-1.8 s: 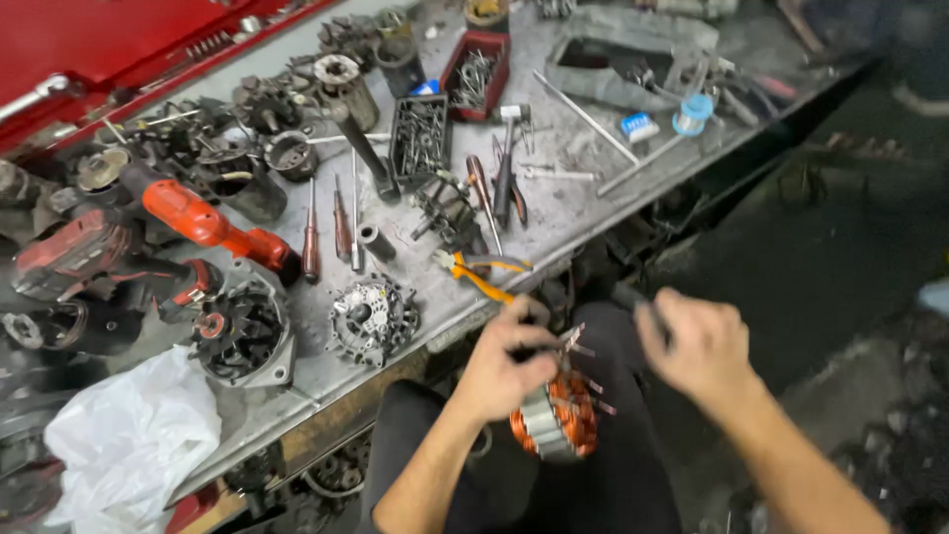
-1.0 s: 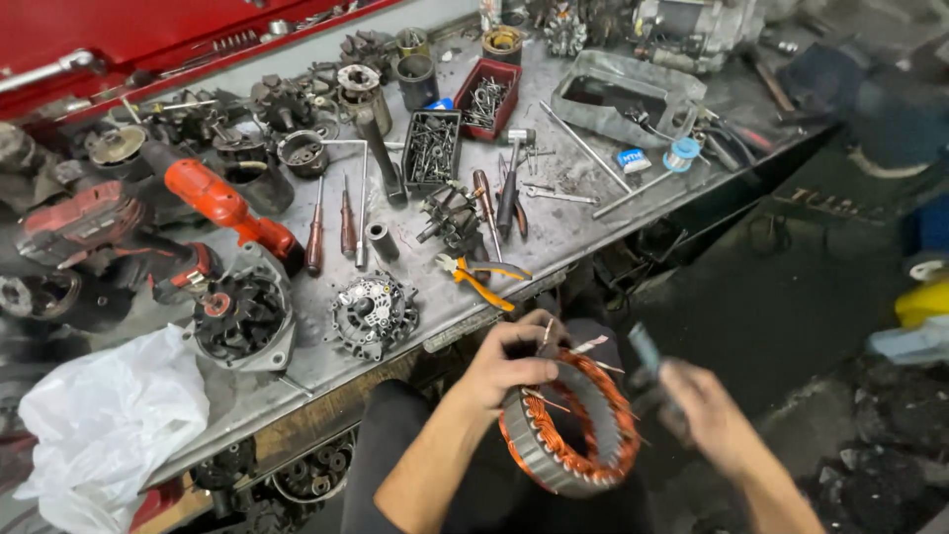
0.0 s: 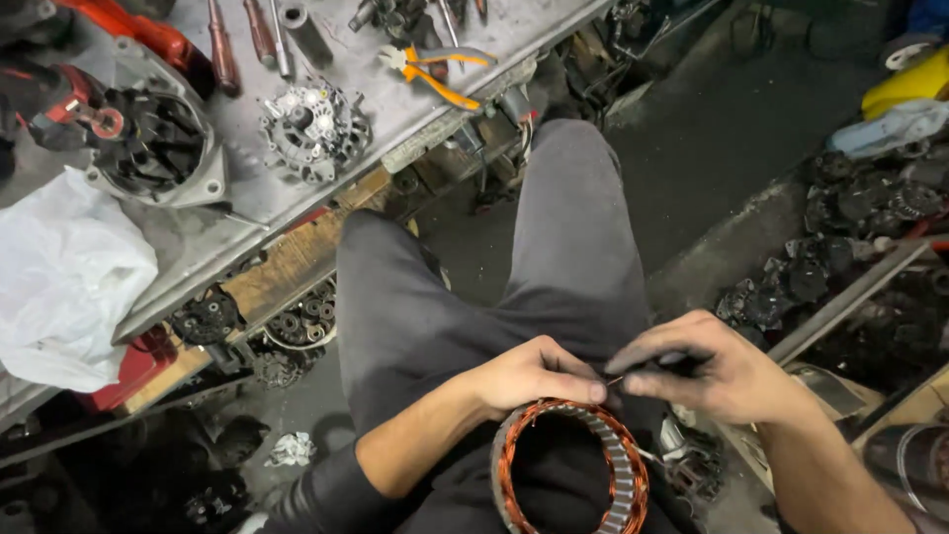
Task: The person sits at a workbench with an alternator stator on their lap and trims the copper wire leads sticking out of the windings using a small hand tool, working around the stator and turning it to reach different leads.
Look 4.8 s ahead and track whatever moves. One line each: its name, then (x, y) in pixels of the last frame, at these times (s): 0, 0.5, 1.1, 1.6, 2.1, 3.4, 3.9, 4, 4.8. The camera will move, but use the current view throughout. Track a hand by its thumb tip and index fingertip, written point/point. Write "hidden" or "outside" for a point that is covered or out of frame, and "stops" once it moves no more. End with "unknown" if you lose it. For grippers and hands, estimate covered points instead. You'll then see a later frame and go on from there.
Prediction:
copper-wound alternator stator: (569, 475) (572, 488) (583, 492) (577, 465) (568, 434) (585, 480) (583, 477) (594, 485) (588, 478)
blue-grey hacksaw blade: (660, 365) (637, 331) (686, 381) (641, 387) (629, 360) (614, 386) (617, 376) (622, 340) (635, 363)
left hand: (596, 393)/(607, 399) (590, 424)/(615, 414) (598, 417)/(613, 409) (586, 401)/(601, 394) (578, 387)/(587, 378) (579, 417)/(588, 415) (579, 416)/(573, 420) stops
right hand: (630, 391)/(616, 370) (657, 354)/(647, 310) (659, 385)/(682, 368) (638, 395)/(664, 370) (619, 359)/(647, 345) (627, 401)/(663, 387) (617, 383)/(660, 367) (632, 360)/(681, 352) (643, 374)/(692, 374)

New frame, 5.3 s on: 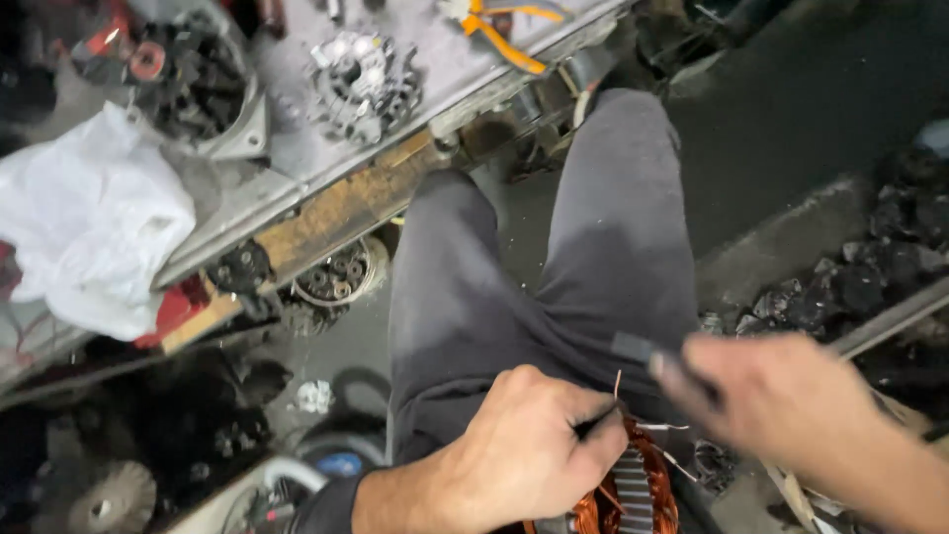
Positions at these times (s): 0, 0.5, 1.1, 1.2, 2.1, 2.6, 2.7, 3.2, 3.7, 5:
copper-wound alternator stator: (611, 495) (617, 508) (617, 498) (613, 506) (610, 506) (597, 493) (593, 500) (587, 491) stops
blue-grey hacksaw blade: (652, 355) (664, 349) (642, 407) (650, 362) (654, 377) (669, 385) (679, 343) (666, 378) (648, 401) (658, 377)
left hand: (614, 437)/(613, 437) (625, 433)/(606, 438) (624, 438)/(609, 443) (622, 439)/(602, 447) (623, 443)/(599, 441) (611, 420)/(631, 410) (606, 422)/(627, 420) (601, 415)/(621, 411) (605, 405)/(617, 399) (607, 405)/(624, 405)
right hand: (708, 397)/(679, 358) (682, 385)/(712, 369) (656, 431)/(681, 412) (660, 385)/(705, 381) (668, 393)/(713, 394) (648, 391)/(691, 375) (677, 357)/(721, 356) (655, 387)/(717, 392) (656, 409)/(697, 397) (646, 381)/(680, 371)

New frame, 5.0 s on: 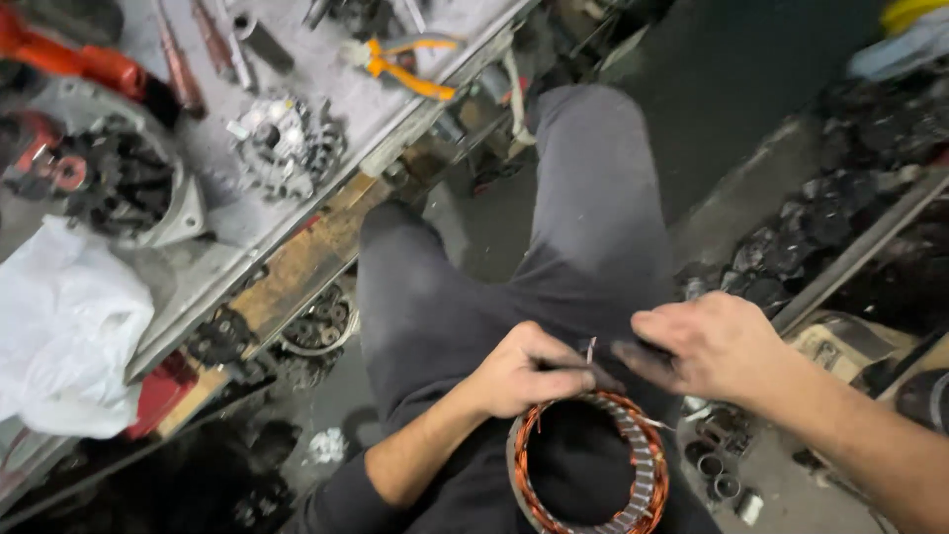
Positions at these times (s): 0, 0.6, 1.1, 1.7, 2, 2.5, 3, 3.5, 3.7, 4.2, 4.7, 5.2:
copper-wound alternator stator: (587, 463) (587, 465) (589, 473) (575, 468) (567, 482) (560, 484) (561, 491) (564, 492) (562, 496) (562, 494) (566, 487) (571, 483)
blue-grey hacksaw blade: (635, 347) (625, 358) (639, 375) (630, 344) (629, 314) (622, 327) (631, 348) (638, 349) (624, 331) (625, 354) (632, 334) (645, 313)
left hand: (589, 383)/(606, 380) (591, 374)/(611, 369) (596, 379)/(608, 375) (574, 388)/(591, 393) (563, 401)/(578, 412) (556, 412)/(572, 423) (566, 416)/(581, 429) (570, 417)/(585, 436) (562, 425)/(574, 442) (558, 419)/(573, 433) (570, 412)/(586, 421) (581, 414)/(600, 425)
right hand: (624, 352)/(654, 337) (632, 371)/(633, 345) (664, 366)/(669, 361) (631, 337)/(665, 331) (634, 320)/(663, 308) (623, 328)/(660, 312) (645, 346)/(681, 330) (643, 348)/(680, 336) (638, 340)/(666, 319) (627, 359)/(665, 340) (647, 337)/(683, 324) (655, 315)/(693, 308)

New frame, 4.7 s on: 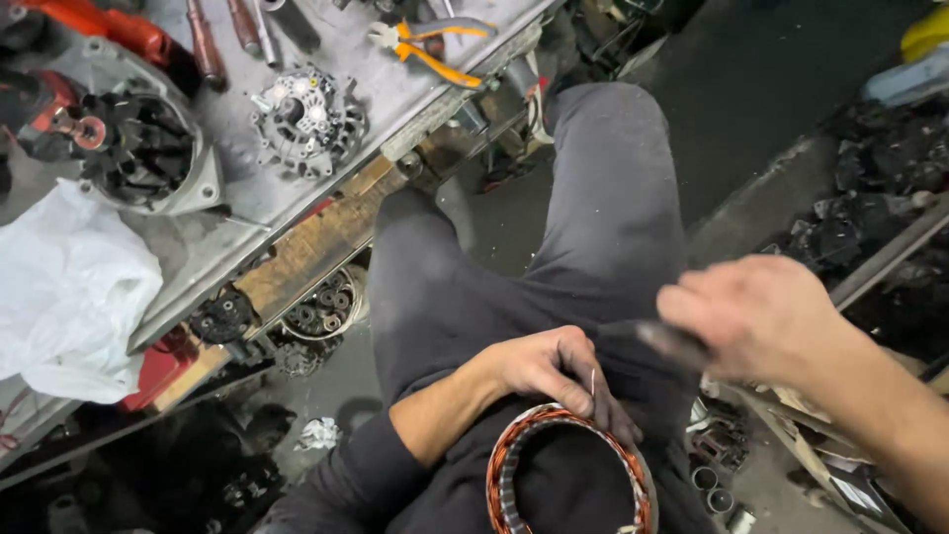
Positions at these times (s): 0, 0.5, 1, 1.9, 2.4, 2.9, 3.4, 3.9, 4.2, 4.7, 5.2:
copper-wound alternator stator: (571, 481) (576, 477) (570, 479) (568, 470) (552, 474) (549, 482) (550, 485) (557, 484) (556, 472) (545, 474) (548, 477)
blue-grey hacksaw blade: (638, 329) (652, 309) (634, 323) (671, 337) (655, 391) (606, 325) (608, 338) (617, 363) (615, 391) (625, 390) (635, 289)
left hand: (575, 406)/(591, 415) (586, 408)/(605, 420) (573, 412)/(594, 425) (563, 402)/(590, 412) (566, 404)/(580, 409) (549, 432)/(569, 445) (557, 439)/(577, 451) (569, 437)/(578, 447) (576, 433)/(585, 443) (585, 408)/(591, 400) (579, 406)/(582, 402)
right hand: (653, 333)/(689, 320) (661, 311)/(699, 303) (635, 327)/(678, 308) (684, 361)/(675, 331) (673, 413)/(663, 380) (608, 350)/(638, 334) (616, 360)/(644, 343) (631, 369)/(653, 353) (624, 365)/(651, 350) (620, 364)/(646, 334) (640, 301)/(668, 288)

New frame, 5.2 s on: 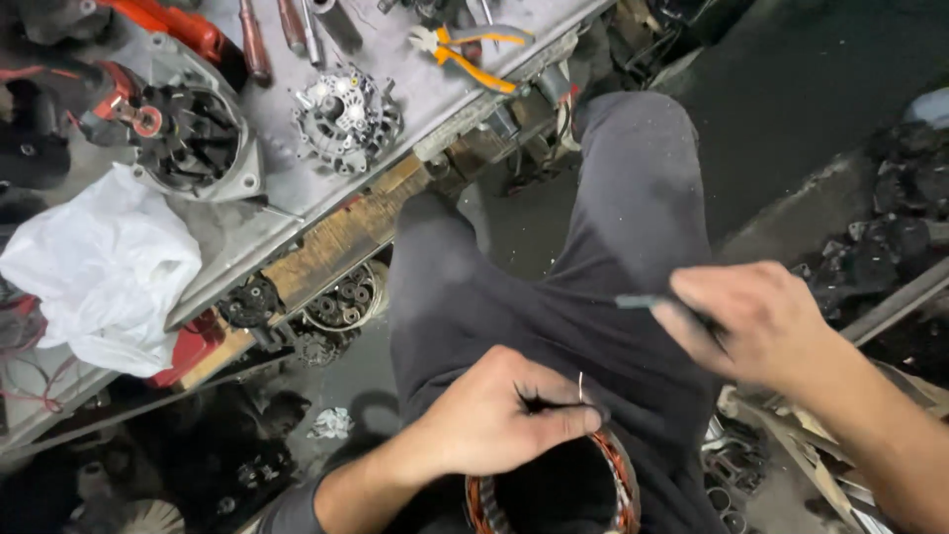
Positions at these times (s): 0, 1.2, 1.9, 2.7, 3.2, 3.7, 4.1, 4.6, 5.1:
copper-wound alternator stator: (552, 484) (562, 452) (706, 275) (737, 193) (735, 220) (746, 203) (772, 210) (731, 239) (675, 208)
blue-grey hacksaw blade: (652, 303) (739, 352) (855, 304) (846, 230) (910, 199) (907, 210) (862, 287) (816, 226) (787, 154)
left hand: (588, 416)/(592, 412) (488, 354)/(503, 351) (716, 257)/(722, 206) (749, 144)/(738, 157) (756, 154)/(726, 191) (816, 217)/(786, 225) (829, 236)/(800, 236) (747, 197)/(743, 190) (689, 180)/(660, 166)
right hand: (657, 315)/(686, 304) (628, 448)/(625, 431) (695, 335)/(698, 311) (716, 291)/(729, 238) (883, 198)/(883, 176) (877, 210)/(909, 195) (877, 254)/(898, 242) (816, 205)/(841, 195) (782, 165)/(790, 160)

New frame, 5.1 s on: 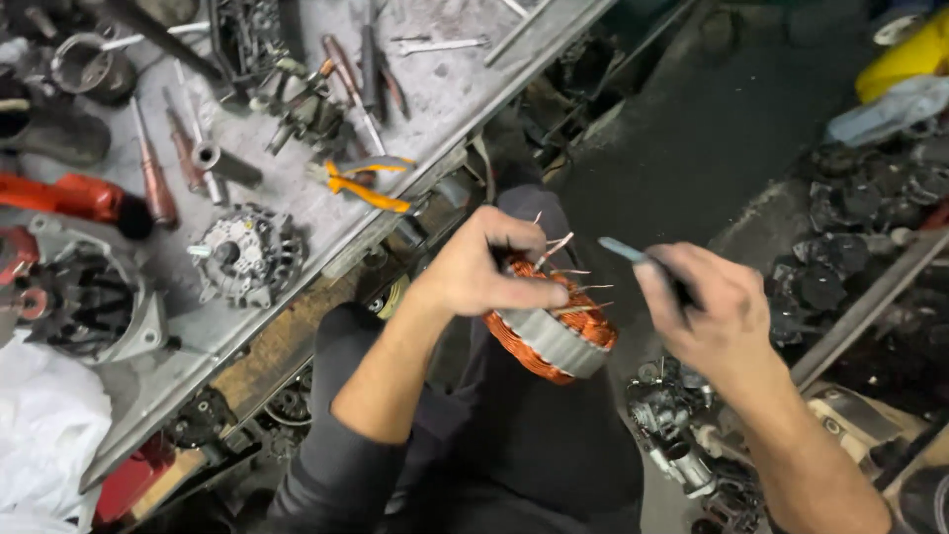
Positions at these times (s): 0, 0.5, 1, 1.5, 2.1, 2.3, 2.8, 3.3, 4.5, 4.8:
copper-wound alternator stator: (550, 322) (527, 326) (515, 323) (510, 318) (559, 332) (575, 340) (515, 307) (462, 287) (532, 268) (522, 280)
blue-grey hacksaw blade: (641, 260) (620, 302) (569, 253) (564, 261) (627, 206) (618, 255) (635, 254) (575, 285) (629, 278) (632, 303)
left hand: (556, 297)/(533, 282) (522, 260)/(523, 247) (525, 264)/(528, 252) (511, 266)/(523, 251) (557, 276)/(555, 258) (579, 296)/(577, 274) (501, 274)/(504, 248) (422, 234)/(448, 227) (490, 272)/(497, 224) (481, 229)/(489, 218)
right hand: (638, 271)/(645, 265) (606, 312)/(602, 296) (566, 244)/(585, 241) (570, 233)/(608, 244) (625, 242)/(666, 260) (631, 259)/(673, 278) (645, 267)/(666, 257) (578, 298)/(563, 303) (627, 279)/(611, 267) (577, 316)/(596, 284)

